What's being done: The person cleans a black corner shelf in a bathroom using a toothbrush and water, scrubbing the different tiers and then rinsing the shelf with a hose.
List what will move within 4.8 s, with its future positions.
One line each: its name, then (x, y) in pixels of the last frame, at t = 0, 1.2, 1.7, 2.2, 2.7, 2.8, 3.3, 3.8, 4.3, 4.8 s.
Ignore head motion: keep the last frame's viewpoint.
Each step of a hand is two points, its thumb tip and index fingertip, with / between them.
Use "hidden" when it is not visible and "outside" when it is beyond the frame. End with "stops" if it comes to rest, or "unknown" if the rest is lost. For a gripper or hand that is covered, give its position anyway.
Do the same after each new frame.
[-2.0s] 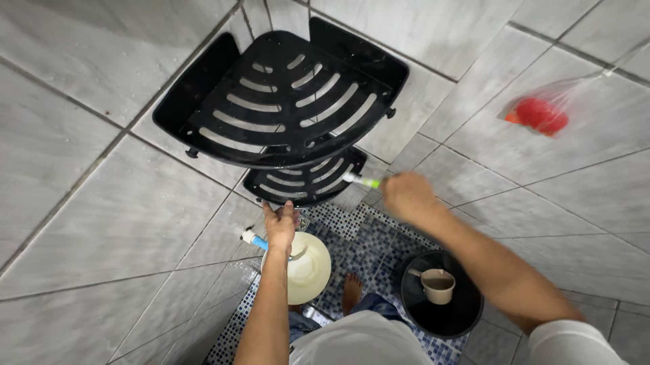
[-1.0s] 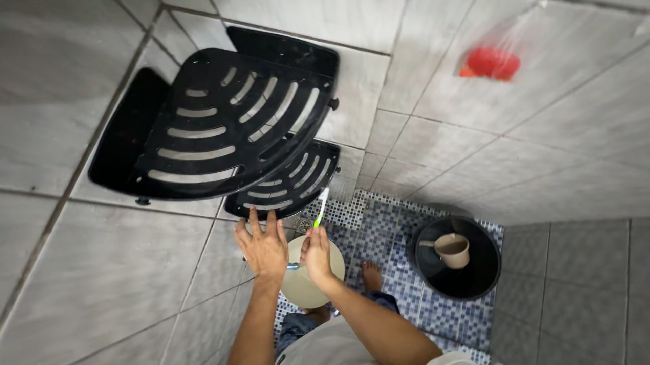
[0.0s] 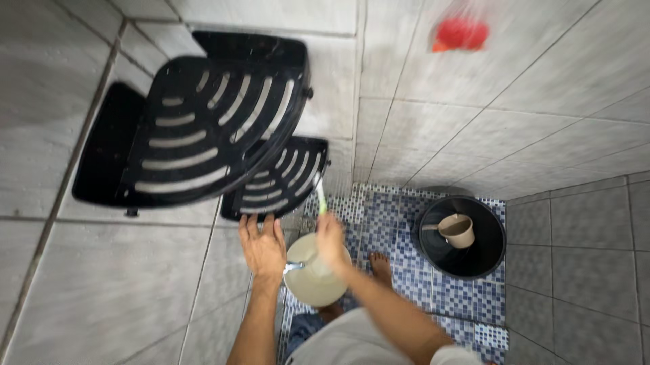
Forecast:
green and white toothbrush: (323, 206) (330, 221) (330, 206) (339, 216) (286, 237) (303, 236) (287, 237) (301, 233) (328, 220) (304, 247)
left hand: (277, 221)/(270, 214) (281, 218)/(273, 215) (276, 219)/(267, 217) (268, 227)/(260, 218) (248, 230)/(251, 218) (246, 227)/(249, 219) (247, 228)/(249, 219) (247, 226)/(250, 215) stops
right hand: (325, 212)/(320, 218) (333, 228)/(337, 228) (332, 218)/(337, 221) (342, 222)/(347, 227) (294, 247)/(294, 253) (305, 246)/(305, 252) (296, 244)/(298, 249) (306, 240)/(314, 244) (327, 229)/(333, 233) (311, 255)/(317, 258)

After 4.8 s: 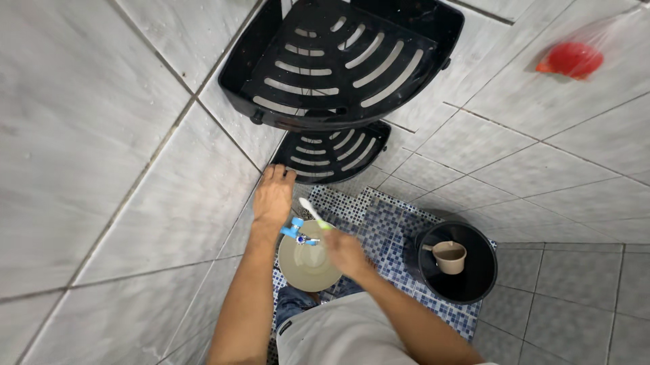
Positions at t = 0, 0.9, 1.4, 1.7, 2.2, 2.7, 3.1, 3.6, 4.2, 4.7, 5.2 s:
green and white toothbrush: (324, 224) (335, 170) (361, 189) (310, 201) (369, 196) (335, 205) (353, 204) (389, 184) (392, 177) (382, 178) (332, 214)
left hand: (286, 184)/(291, 173) (287, 191)/(285, 180) (285, 190)/(283, 177) (285, 191)/(290, 180) (286, 191)/(289, 181) (289, 188)/(292, 178) (290, 187)/(291, 178) (291, 188)/(289, 180) (300, 178)/(287, 175) (304, 183)/(290, 178) (298, 187)/(293, 179)
right hand: (329, 233)/(332, 239) (341, 172)/(350, 169) (369, 196)/(373, 198) (316, 210)/(315, 218) (371, 206)/(368, 212) (340, 215)/(338, 221) (359, 215)/(358, 217) (398, 190)/(399, 199) (393, 184)/(385, 197) (383, 175)/(378, 191) (331, 225)/(321, 238)

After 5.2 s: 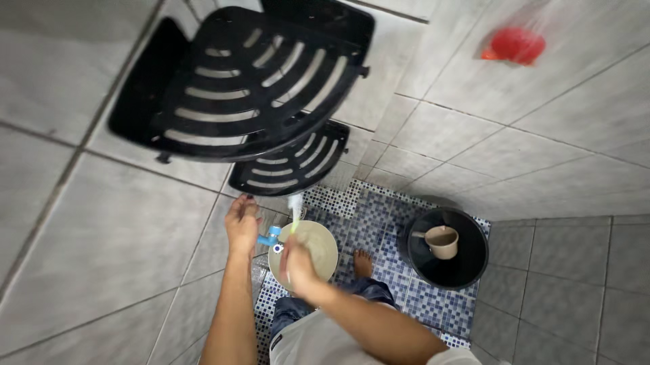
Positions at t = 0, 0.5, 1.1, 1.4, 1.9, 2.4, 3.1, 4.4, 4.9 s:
green and white toothbrush: (295, 225) (254, 204) (235, 211) (294, 198) (312, 174) (299, 169) (282, 162) (326, 156) (326, 203)
left hand: (252, 203)/(249, 194) (249, 219)/(251, 209) (251, 219)/(253, 213) (249, 215)/(242, 202) (261, 204)/(229, 204) (265, 200)/(229, 200) (266, 196)/(231, 197) (269, 199)/(233, 198) (269, 209)/(238, 210)
right hand: (294, 238)/(284, 252) (268, 208)/(274, 206) (248, 213)/(253, 210) (309, 199)/(315, 195) (320, 175)/(330, 173) (282, 146)/(280, 143) (291, 164)/(295, 160) (338, 155)/(345, 153) (335, 211)/(340, 208)

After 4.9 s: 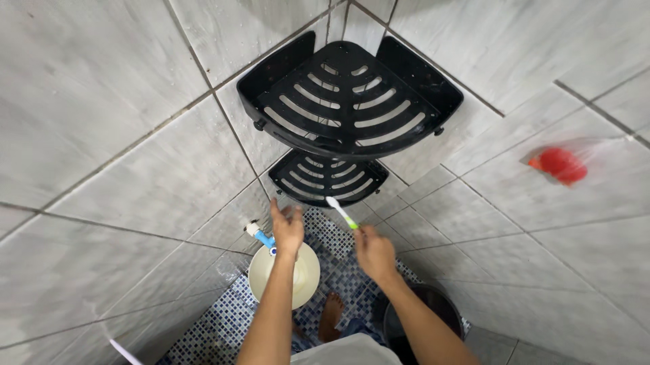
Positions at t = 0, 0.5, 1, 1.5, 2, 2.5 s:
green and white toothbrush: (350, 222) (361, 273) (351, 324) (283, 337) (289, 341) outside
left hand: (298, 208)/(271, 199) (310, 290)/(306, 281) (290, 343)/(289, 338) outside outside outside
right hand: (357, 232)/(360, 232) (360, 286)/(365, 283) (351, 329)/(356, 329) (288, 345)/(289, 333) (303, 349)/(294, 338) outside

